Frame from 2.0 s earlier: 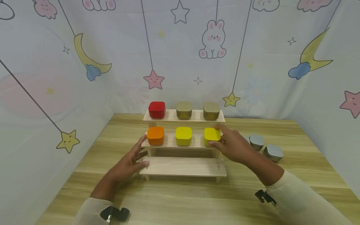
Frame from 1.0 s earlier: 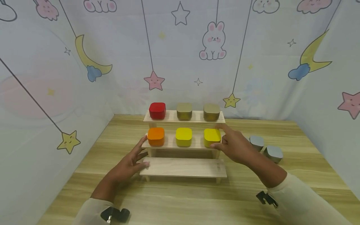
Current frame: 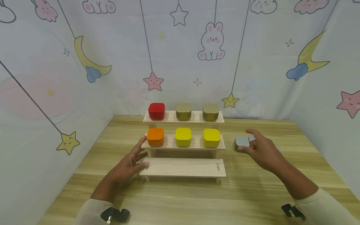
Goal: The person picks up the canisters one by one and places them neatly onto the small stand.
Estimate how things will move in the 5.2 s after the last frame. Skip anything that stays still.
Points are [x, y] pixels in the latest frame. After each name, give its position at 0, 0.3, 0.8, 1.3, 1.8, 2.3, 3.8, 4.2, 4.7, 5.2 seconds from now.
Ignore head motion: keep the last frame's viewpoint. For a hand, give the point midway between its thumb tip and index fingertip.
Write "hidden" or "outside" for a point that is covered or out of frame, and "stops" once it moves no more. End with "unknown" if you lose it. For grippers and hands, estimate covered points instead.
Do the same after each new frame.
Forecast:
silver square canister: [272, 153] [272, 153] [272, 153] [272, 153] [272, 153] [271, 153] [277, 150] [275, 143] [263, 140] [247, 144]
right hand: [237, 137] [247, 137] [258, 141] [265, 144] [269, 149] [268, 152] [273, 149] [269, 145] [257, 141] [244, 144]

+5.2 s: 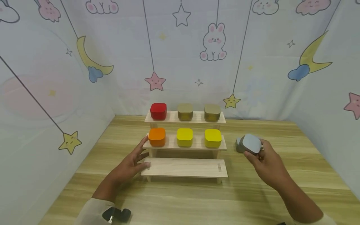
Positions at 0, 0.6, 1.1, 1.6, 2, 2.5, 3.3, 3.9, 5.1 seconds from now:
silver square canister: [250, 144] [224, 158] [203, 164] [189, 162] [180, 162] [167, 163] [158, 162] stops
right hand: [246, 145] [220, 159] [199, 165] [185, 164] [177, 163] [165, 166] [157, 162] [156, 163] [174, 169]

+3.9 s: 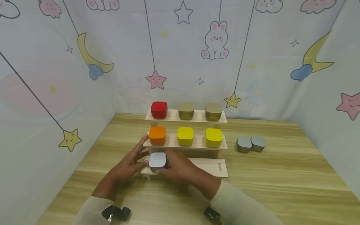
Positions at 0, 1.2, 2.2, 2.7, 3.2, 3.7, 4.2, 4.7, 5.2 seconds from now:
right hand: [156, 162] [174, 168] [213, 164] [230, 156] [247, 138] [258, 129] [262, 131] [261, 137] [257, 140]

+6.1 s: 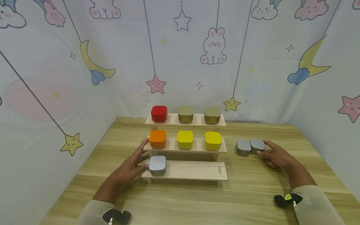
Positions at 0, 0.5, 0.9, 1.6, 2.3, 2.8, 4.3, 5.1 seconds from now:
silver square canister: [258, 146] [260, 146] [263, 139] [254, 130] [231, 138] [211, 152] [185, 166] [184, 166]
right hand: [254, 144] [256, 146] [259, 137] [251, 129] [227, 140] [206, 154] [183, 165] [185, 165]

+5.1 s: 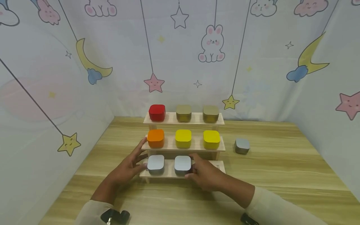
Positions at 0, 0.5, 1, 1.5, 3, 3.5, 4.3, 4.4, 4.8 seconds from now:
right hand: [183, 164] [192, 166] [206, 173] [222, 163] [241, 142] [237, 144] [239, 144] [240, 143] [243, 144]

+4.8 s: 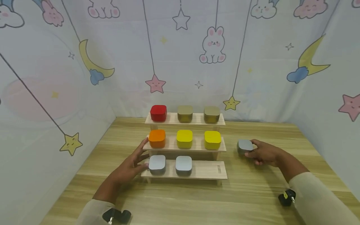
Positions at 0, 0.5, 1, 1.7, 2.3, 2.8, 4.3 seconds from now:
silver square canister: [245, 148] [242, 156] [240, 159] [229, 167] [217, 167] [213, 167] [213, 166]
right hand: [243, 145] [239, 154] [236, 161] [225, 167] [213, 168] stops

